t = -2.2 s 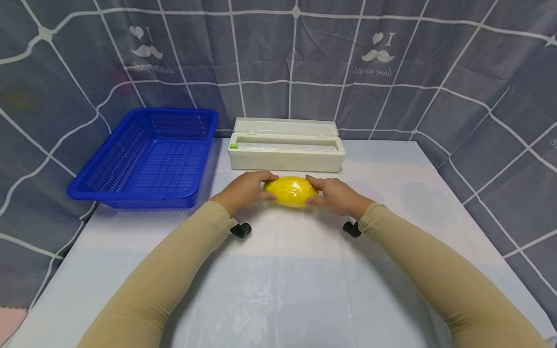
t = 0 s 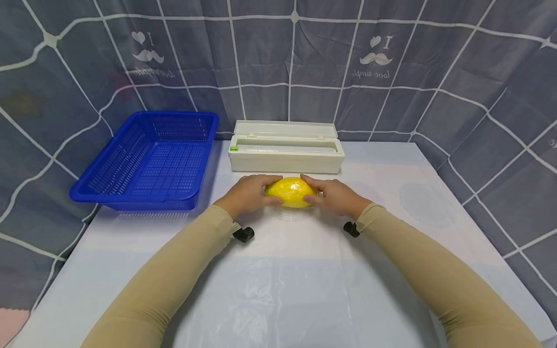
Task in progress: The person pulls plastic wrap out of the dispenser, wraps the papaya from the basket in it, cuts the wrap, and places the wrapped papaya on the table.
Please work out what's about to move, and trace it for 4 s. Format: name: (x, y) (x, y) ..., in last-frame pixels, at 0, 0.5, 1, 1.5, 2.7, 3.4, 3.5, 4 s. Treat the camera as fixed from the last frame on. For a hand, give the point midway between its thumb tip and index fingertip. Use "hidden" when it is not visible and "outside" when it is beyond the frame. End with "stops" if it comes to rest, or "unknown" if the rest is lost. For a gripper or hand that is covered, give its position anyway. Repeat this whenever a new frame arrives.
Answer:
left hand: (280, 190) (278, 193) (274, 191) (283, 200) (285, 230) (284, 227) (286, 227) (288, 216)
right hand: (299, 188) (300, 191) (301, 196) (304, 201) (297, 200) stops

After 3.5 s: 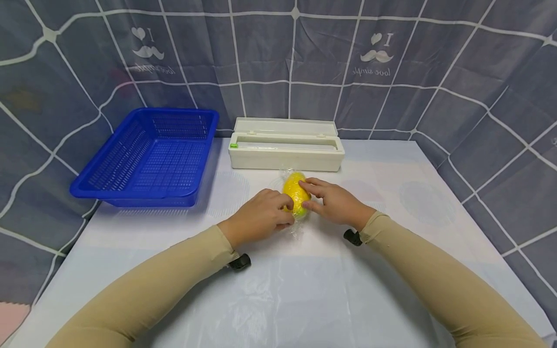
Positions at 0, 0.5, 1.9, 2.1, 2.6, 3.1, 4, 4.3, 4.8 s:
left hand: (286, 224) (288, 213) (282, 196) (283, 195) (283, 193) (280, 190) (285, 186) (285, 190) (286, 196)

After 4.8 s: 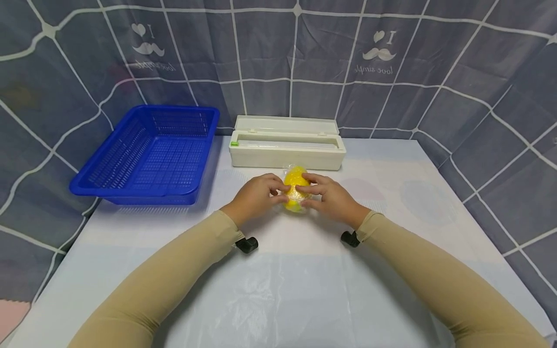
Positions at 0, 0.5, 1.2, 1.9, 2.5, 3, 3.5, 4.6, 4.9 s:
left hand: (287, 195) (285, 195) (290, 197) (286, 186) (289, 181) stops
right hand: (296, 197) (297, 198) (296, 192) (292, 189) (302, 183) (306, 184) (308, 188) (307, 192) (307, 186)

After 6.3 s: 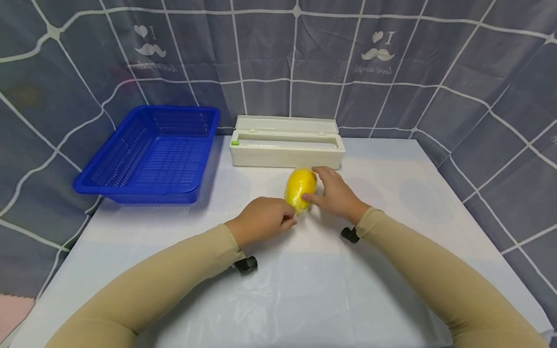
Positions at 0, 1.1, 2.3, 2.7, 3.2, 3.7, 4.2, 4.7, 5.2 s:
left hand: (287, 225) (286, 198) (286, 185) stops
right hand: (304, 184) (289, 197) (293, 191) (294, 183) (292, 187) (291, 189) unknown

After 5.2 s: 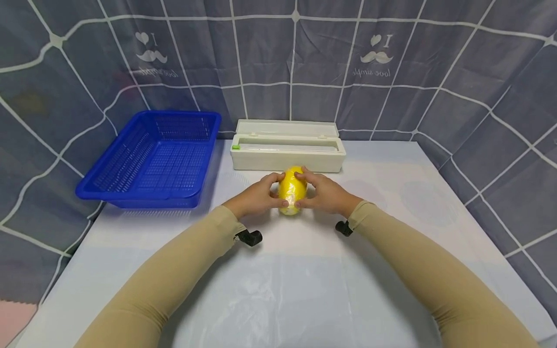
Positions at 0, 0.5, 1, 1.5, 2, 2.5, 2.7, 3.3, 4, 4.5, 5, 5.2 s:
left hand: (286, 190) (287, 189) (286, 189) (286, 190) (284, 189) (282, 189) (284, 192) (280, 189) (276, 193) stops
right hand: (293, 190) (293, 191) (291, 189) (292, 190) (301, 180) (294, 190) (293, 190) (293, 190) (287, 195) stops

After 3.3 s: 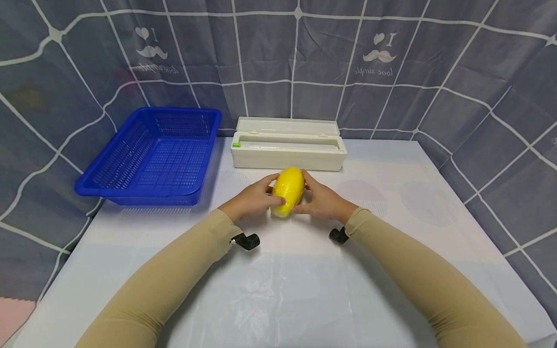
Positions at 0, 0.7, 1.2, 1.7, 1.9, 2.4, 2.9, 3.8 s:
left hand: (281, 188) (277, 192) (277, 194) (274, 195) (276, 195) (272, 196) stops

